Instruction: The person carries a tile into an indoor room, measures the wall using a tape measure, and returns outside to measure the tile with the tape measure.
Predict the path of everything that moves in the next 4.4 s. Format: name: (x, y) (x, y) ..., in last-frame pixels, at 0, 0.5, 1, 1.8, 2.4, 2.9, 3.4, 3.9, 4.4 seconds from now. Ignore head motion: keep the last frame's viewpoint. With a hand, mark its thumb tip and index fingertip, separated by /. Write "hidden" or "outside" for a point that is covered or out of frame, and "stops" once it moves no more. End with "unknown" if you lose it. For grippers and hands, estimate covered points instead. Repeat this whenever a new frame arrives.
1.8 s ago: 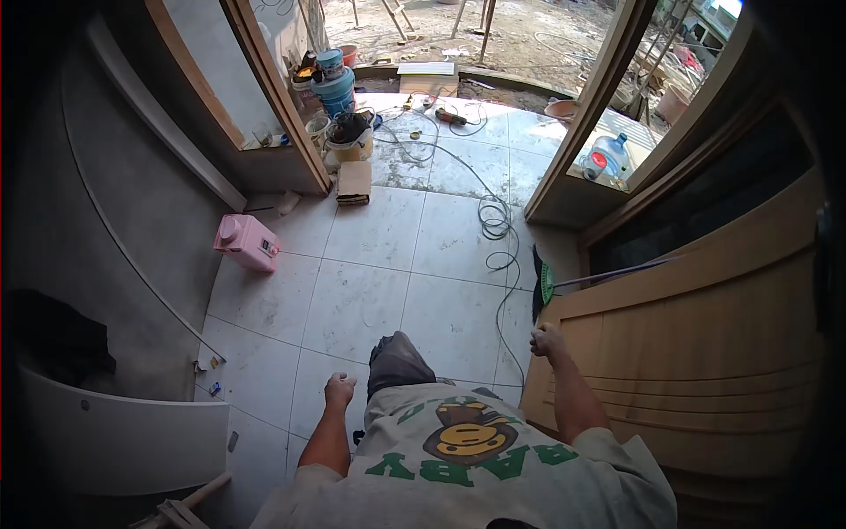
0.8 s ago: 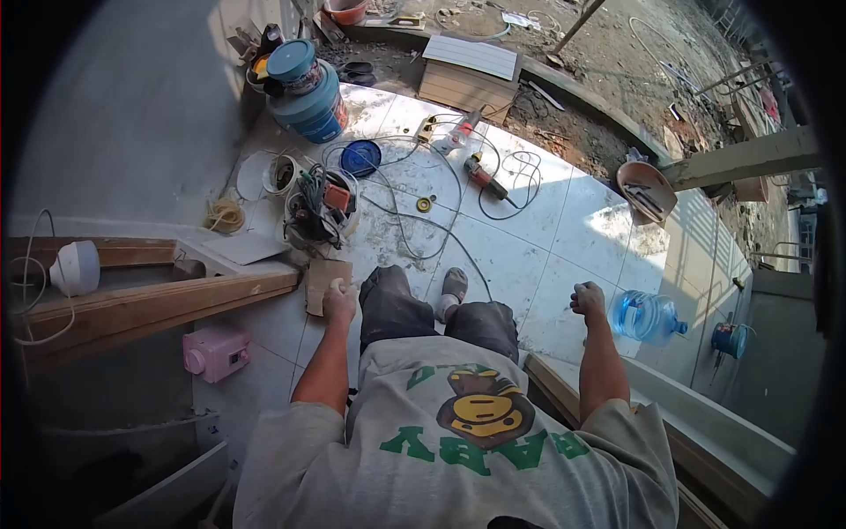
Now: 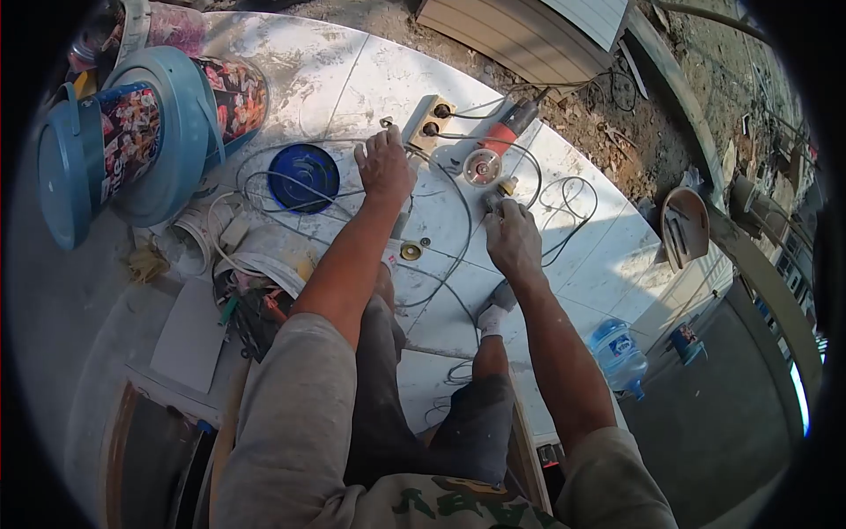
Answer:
red angle grinder with brass-coloured bit: (492, 202) (492, 202) (492, 202) (492, 202) (492, 202) (492, 202) (502, 218) (532, 314) (378, 308)
black power plug: (431, 128) hidden hidden hidden hidden (573, 197) (348, 238) stops
left hand: (412, 165)/(394, 130) (430, 142)/(420, 119) (432, 137)/(427, 120) (437, 136)/(429, 119) (433, 133)/(426, 121) (433, 150)/(405, 130) (389, 188)/(369, 170) (454, 358)/(437, 348) (401, 375)/(396, 368)
right hand: (493, 221)/(501, 212) (433, 135)/(434, 137) (437, 128)/(438, 134) (431, 128)/(432, 137) (428, 127)/(434, 131) (564, 207)/(572, 213) (507, 235)/(518, 220) (533, 333)/(534, 329) (374, 334)/(390, 312)

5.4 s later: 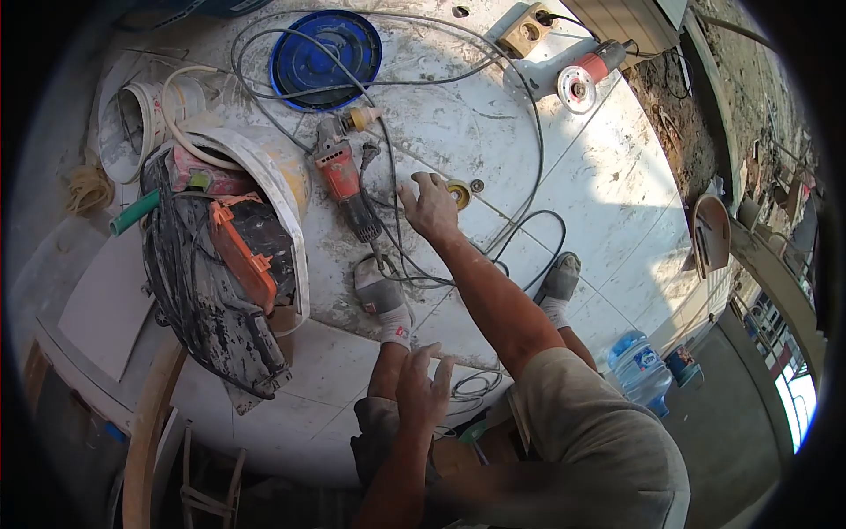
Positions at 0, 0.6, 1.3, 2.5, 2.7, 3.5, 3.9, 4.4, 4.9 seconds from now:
small brass-coloured disc: (457, 196) (457, 196) (427, 202) (316, 231) (316, 231) (316, 231) (316, 231) (316, 231) hidden
left hand: (450, 360)/(437, 348) (478, 358)/(464, 345) (459, 362)/(449, 349) (453, 357)/(437, 342) (450, 369)/(434, 357) (722, 421)/(715, 401) (647, 467)/(626, 457) (544, 432)/(528, 418) (347, 369)/(341, 358)
right hand: (405, 195)/(422, 181) (459, 200)/(468, 188) (431, 203)/(444, 198) (463, 270)/(466, 261) (545, 294)/(548, 287) (747, 326)/(743, 325) (720, 369)/(719, 367) (670, 336)/(671, 317) (311, 248)/(307, 231)

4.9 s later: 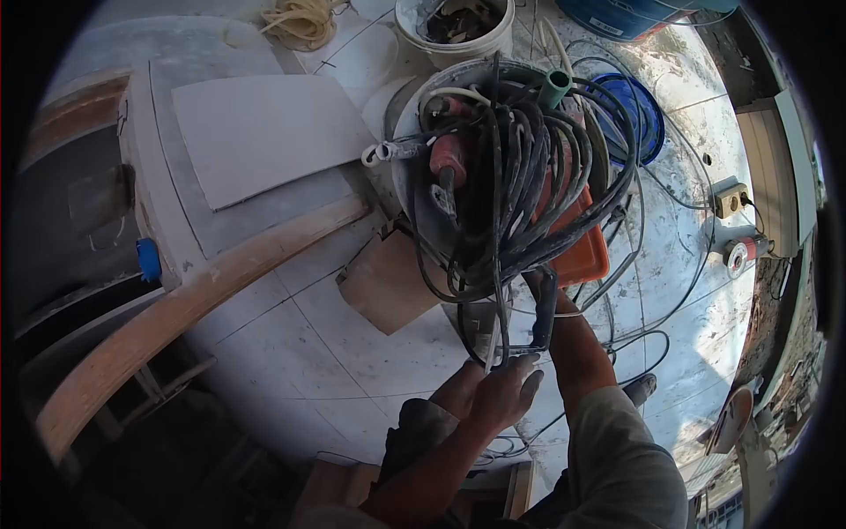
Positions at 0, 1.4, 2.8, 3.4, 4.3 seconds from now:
left hand: (537, 376)/(527, 363) (551, 369)/(545, 366) (579, 425)/(570, 407) unknown
right hand: (525, 251)/(529, 235) (701, 186)/(705, 184) (695, 446)/(700, 440) (733, 511)/(729, 512) unknown

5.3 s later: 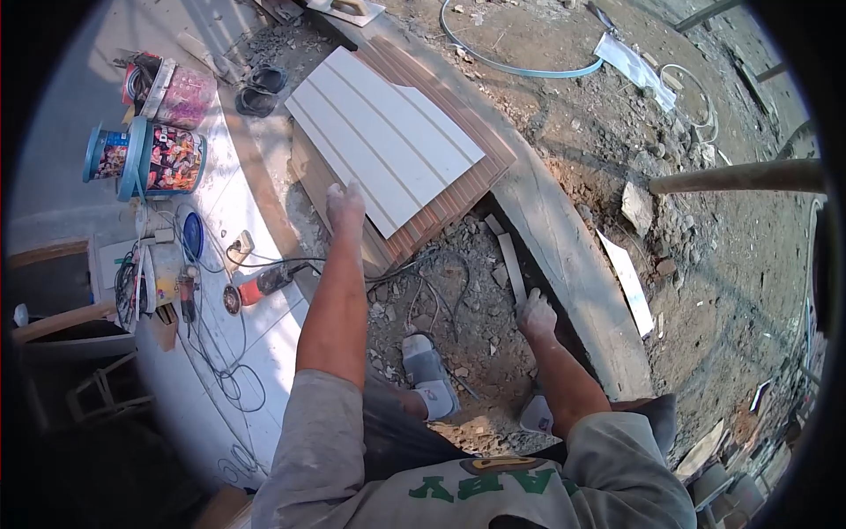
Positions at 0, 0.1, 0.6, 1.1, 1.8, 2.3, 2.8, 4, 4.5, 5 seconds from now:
white tile with tan stripes: (381, 139) (381, 139) (384, 138) (380, 138) (363, 142) (512, 172) (615, 289) (579, 297) (565, 293) (565, 293)
narrow tile offcut strip: (512, 267) (510, 263) (592, 217) (638, 170) stops
left hand: (352, 183)/(339, 188) (356, 173)/(341, 179) (348, 166)/(341, 173) (344, 167)/(344, 169) (311, 163)/(319, 164) (436, 199)/(468, 192) (579, 291)/(571, 299) (553, 298)/(545, 304) (537, 305)/(530, 313) (222, 423)/(244, 422)
right hand: (521, 306)/(533, 298) (516, 305)/(529, 296) (616, 257)/(621, 236) (438, 173)/(467, 170) (409, 172)/(418, 176) (631, 269)/(624, 277) (656, 363)/(651, 367) (649, 369)/(650, 373) (681, 303)/(681, 307) (578, 150)/(600, 151)

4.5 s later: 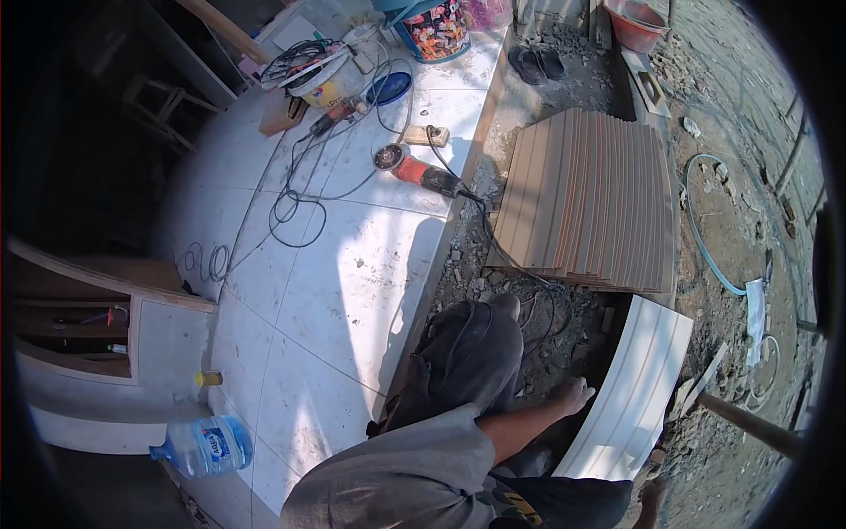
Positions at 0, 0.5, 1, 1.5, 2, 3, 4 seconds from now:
left hand: (595, 391)/(582, 393) (375, 219)/(383, 241) (151, 282)/(171, 297) (119, 130)/(150, 127) (124, 216)/(132, 226) (139, 204)/(140, 207) (129, 203)/(131, 204)
right hand: (652, 484)/(649, 486) (749, 311)/(751, 322) outside (168, 119)/(188, 130) (103, 110)/(118, 118) (171, 100)/(173, 101) (151, 149)/(151, 148)

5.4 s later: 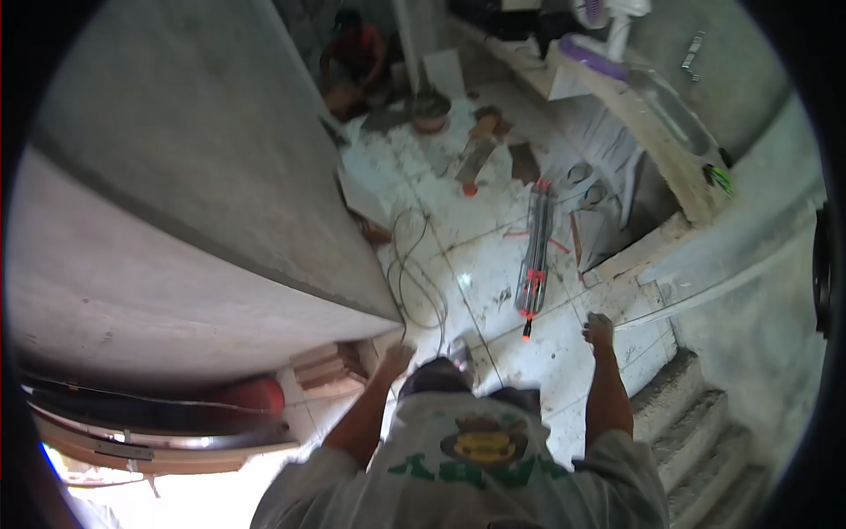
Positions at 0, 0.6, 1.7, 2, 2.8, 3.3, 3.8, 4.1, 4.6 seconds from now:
left hand: (412, 350)/(411, 349) (406, 225)/(407, 233) (408, 126)/(404, 132) (383, 113)/(384, 119) (320, 77)/(320, 82) (311, 61)/(310, 68) (298, 55)/(299, 62) stops
right hand: (583, 320)/(585, 324) (489, 183)/(494, 183) (457, 122)/(459, 125) (455, 108)/(459, 111) (388, 83)/(391, 86) (388, 83)/(392, 86) (375, 89)/(380, 91) (362, 88)/(365, 92) (346, 90)/(349, 94)

